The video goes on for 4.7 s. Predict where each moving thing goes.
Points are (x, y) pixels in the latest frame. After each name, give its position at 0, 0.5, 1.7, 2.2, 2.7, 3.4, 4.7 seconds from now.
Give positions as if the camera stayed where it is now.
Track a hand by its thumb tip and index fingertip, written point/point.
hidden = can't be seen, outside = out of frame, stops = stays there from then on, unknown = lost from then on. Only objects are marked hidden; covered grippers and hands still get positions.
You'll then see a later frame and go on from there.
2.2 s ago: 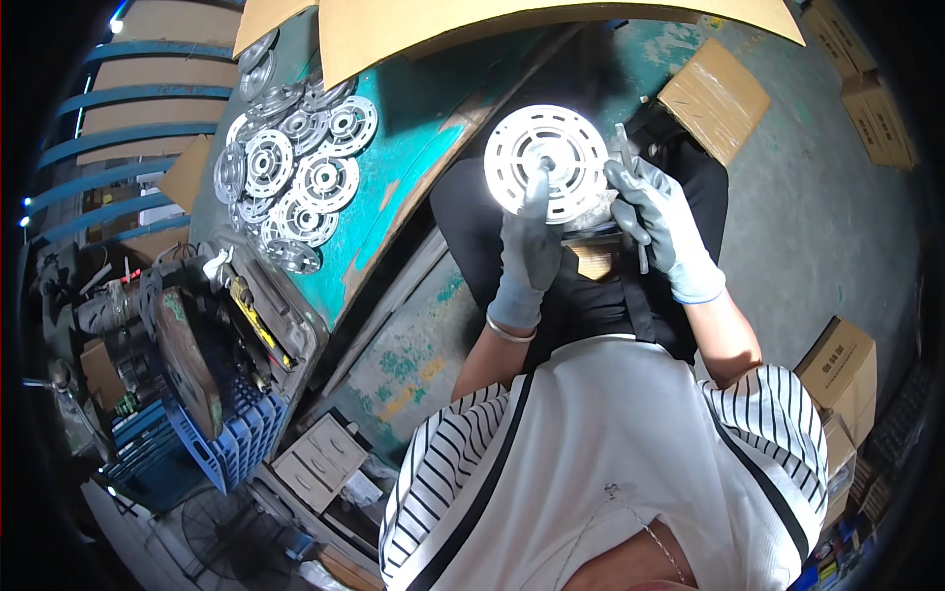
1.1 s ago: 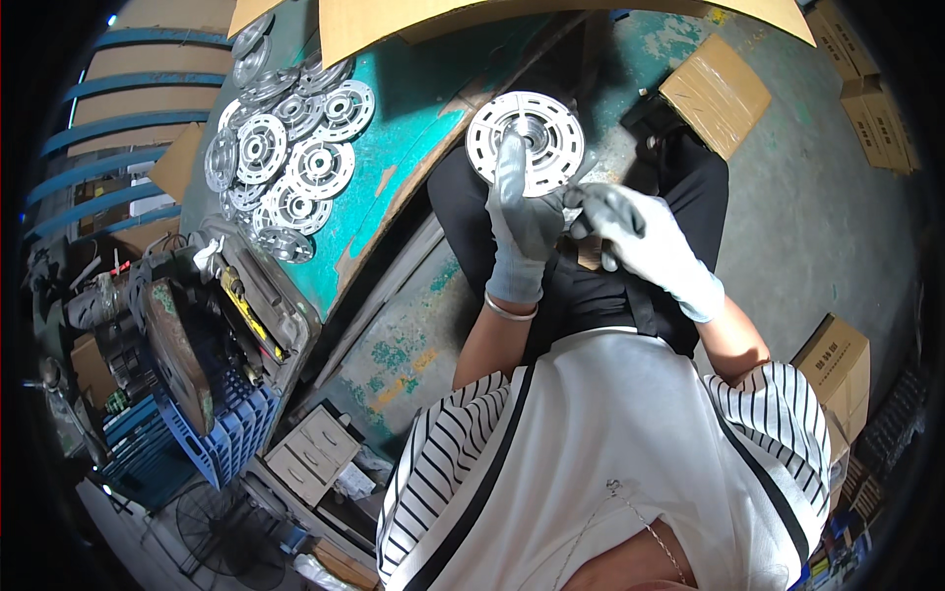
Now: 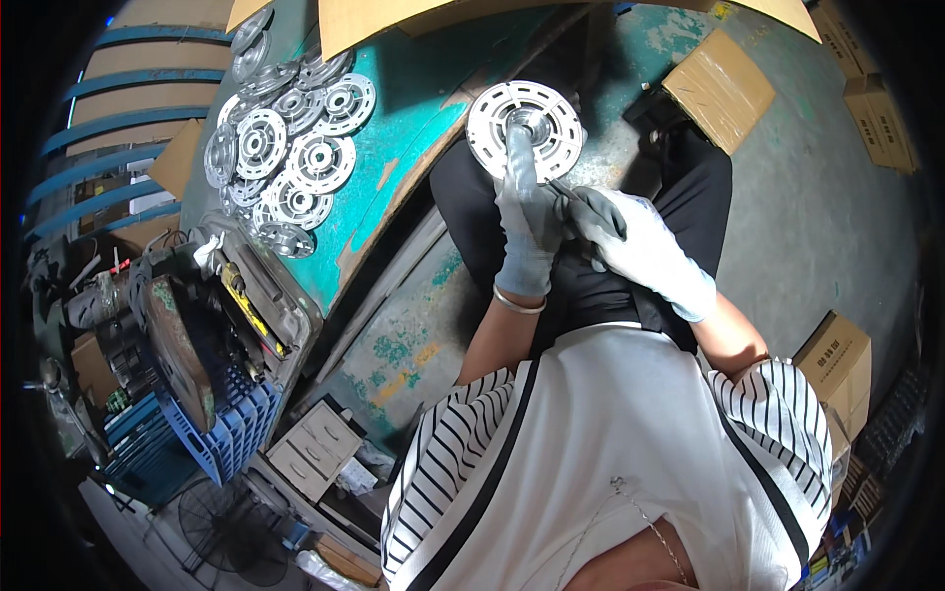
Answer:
round slotted metal disc: (524, 133) (532, 139) (525, 131) (512, 125) (510, 135) (519, 142) (233, 155)
thin metal deburring tool: (583, 208) (581, 207) (589, 206) (611, 186) (626, 180) (629, 165) outside
left hand: (550, 157)/(551, 147) (516, 144)/(550, 139) (539, 146)/(558, 139) (453, 159)/(503, 106) (558, 151)/(520, 126) (562, 164)/(519, 114) (237, 167)/(200, 192)
right hand: (576, 218)/(575, 220) (575, 211)/(585, 213) (580, 220)/(570, 194) (602, 203)/(590, 160) (619, 179)/(601, 152) (624, 163)/(604, 142) outside

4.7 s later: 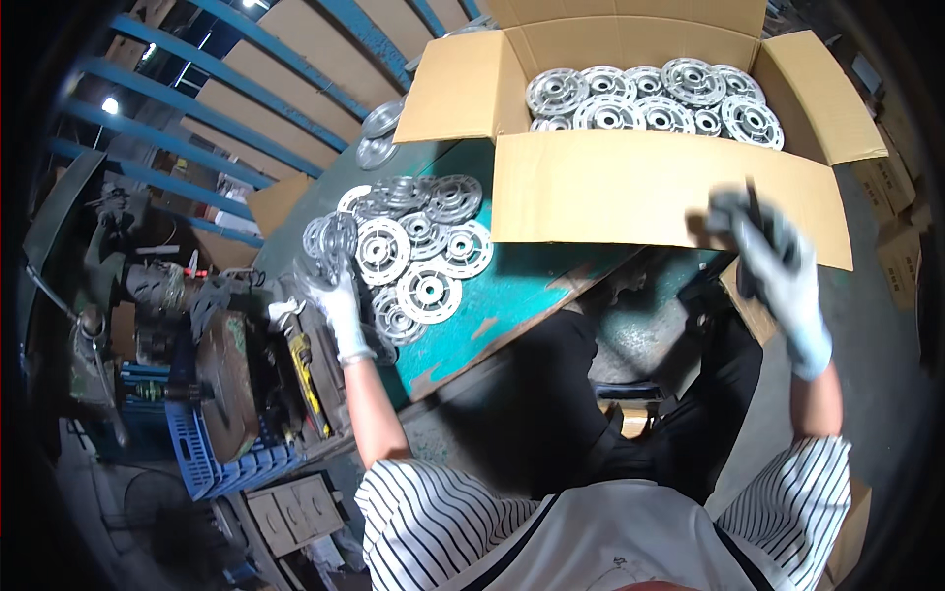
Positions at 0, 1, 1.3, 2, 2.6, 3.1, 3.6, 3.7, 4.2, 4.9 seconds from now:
round slotted metal disc: (691, 81) (693, 39) (666, 285) (657, 372) (647, 369) (636, 366) (612, 351) stops
thin metal deburring tool: (758, 225) (710, 30) (749, 274) (717, 372) (704, 375) (699, 373) (632, 407) stops
left hand: (340, 256)/(297, 259) (549, 327)/(503, 289) (524, 335)/(593, 299) (563, 343)/(653, 337) (559, 352)/(639, 338) (617, 376)/(620, 347) (635, 361)/(620, 328) (637, 363)/(616, 330) (617, 348)/(619, 329) (605, 341)/(621, 328)
right hand: (739, 222)/(719, 205) (702, 61)/(698, 49) (748, 297)/(740, 263) (702, 361)/(686, 349) (691, 361)/(677, 348) (687, 355)/(675, 338) (633, 415)/(625, 404) (630, 415)/(622, 404) (628, 409)/(627, 394) (626, 404)/(626, 387)

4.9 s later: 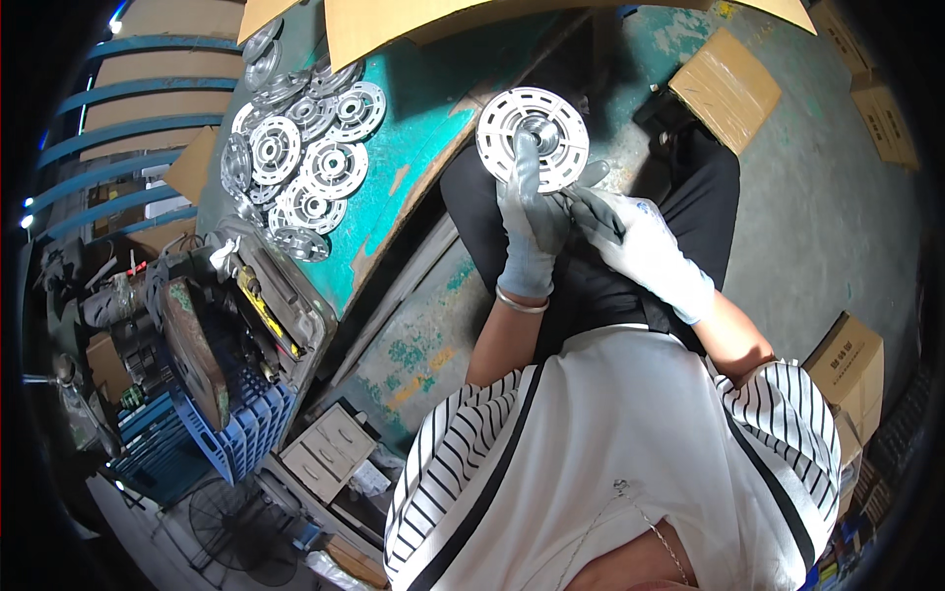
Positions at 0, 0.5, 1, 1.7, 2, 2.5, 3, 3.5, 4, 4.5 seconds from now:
round slotted metal disc: (532, 140) (524, 141) (535, 160) (529, 135) (529, 131) (522, 131) (542, 173) (454, 175) (473, 176) (466, 164)
thin metal deburring tool: (589, 211) (599, 209) (634, 149) (595, 205) (591, 209) (611, 199) (629, 201) (564, 149) (553, 145) (556, 177)
left hand: (524, 142)/(544, 127) (556, 165)/(545, 143) (535, 183)/(531, 154) (550, 157)/(540, 132) (541, 165)/(522, 131) (487, 155)/(509, 111) (561, 210)/(584, 167) (385, 215)/(464, 145) (440, 212)/(471, 155) (408, 194)/(478, 143)
right hand: (578, 217)/(575, 198) (593, 215)/(585, 182) (613, 150)/(614, 109) (583, 223)/(576, 205) (585, 221)/(583, 209) (603, 199)/(595, 183) (647, 185)/(623, 135) (536, 146)/(527, 135) (532, 169)/(522, 122) (552, 175)/(546, 189)

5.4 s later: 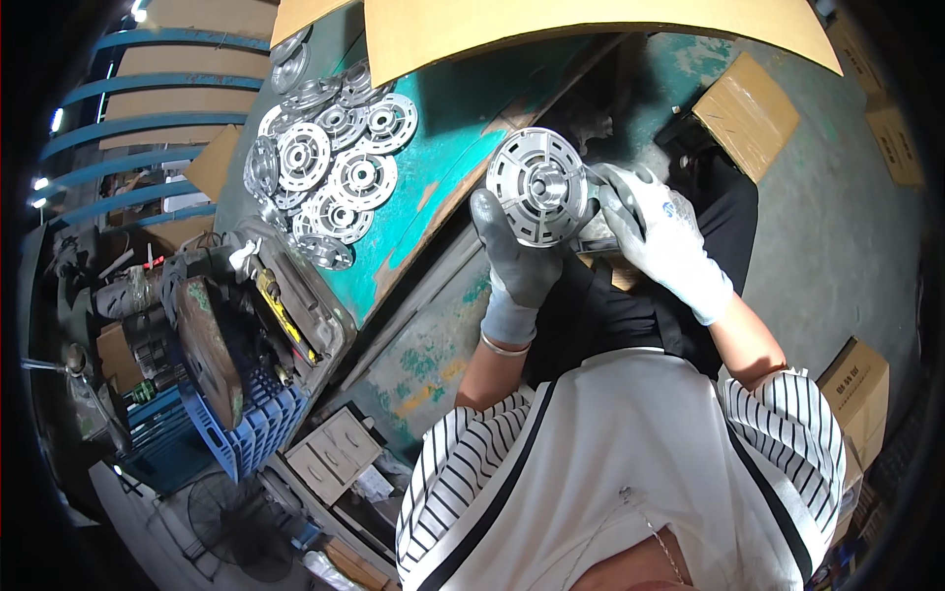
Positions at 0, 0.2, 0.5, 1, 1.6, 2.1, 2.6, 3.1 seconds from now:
round slotted metal disc: (537, 186) (542, 187) (548, 188) (544, 192) (331, 141) (270, 149) stops
round slotted metal disc: hidden hidden hidden hidden outside outside outside (623, 135)
thin metal deburring tool: (619, 199) (612, 201) (605, 203) (651, 167) (680, 168) (685, 170) (690, 171) (697, 173)
left hand: (467, 198)/(533, 153) (474, 207)/(536, 164) (495, 213)/(534, 178) (479, 216)/(530, 164) (373, 151)/(319, 123) (402, 138)/(340, 104) (519, 184)/(476, 138) (492, 138)/(624, 108)
right hand: (609, 205)/(606, 170) (606, 215)/(603, 171) (604, 216)/(595, 172) (635, 170)/(623, 156) (655, 165)/(641, 160) outside outside (682, 195)/(659, 168)

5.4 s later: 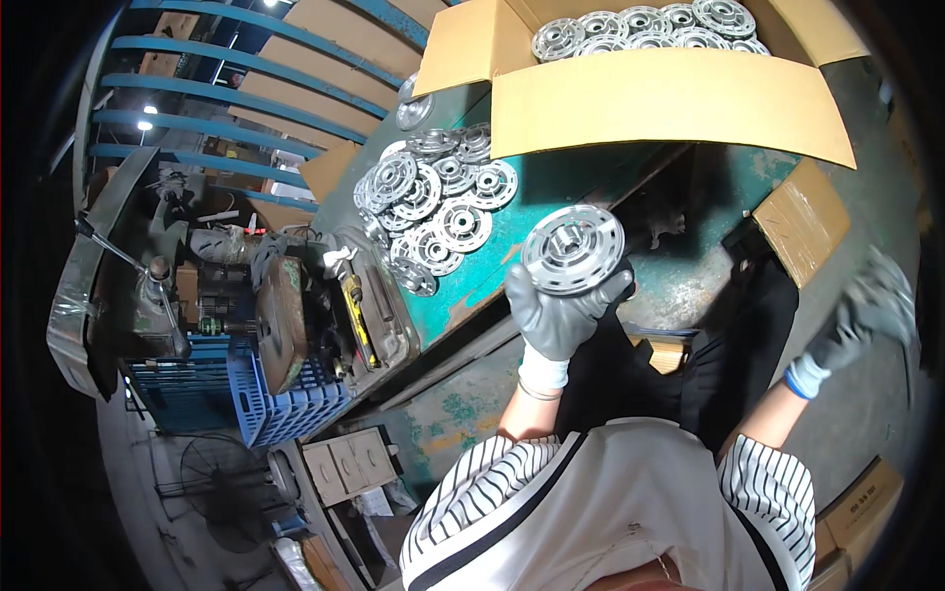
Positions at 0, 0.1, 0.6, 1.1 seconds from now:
round slotted metal disc: (573, 248) (564, 254) (559, 257) (555, 259)
thin metal deburring tool: (901, 310) (853, 278) (612, 324) (609, 324)
left hand: (514, 263)/(564, 219) (500, 262)/(558, 220) (530, 278)/(548, 236) (550, 282)/(555, 248)
right hand: (889, 293)/(900, 290) (850, 266)/(857, 256) (611, 330)/(596, 328) (600, 330)/(589, 317)

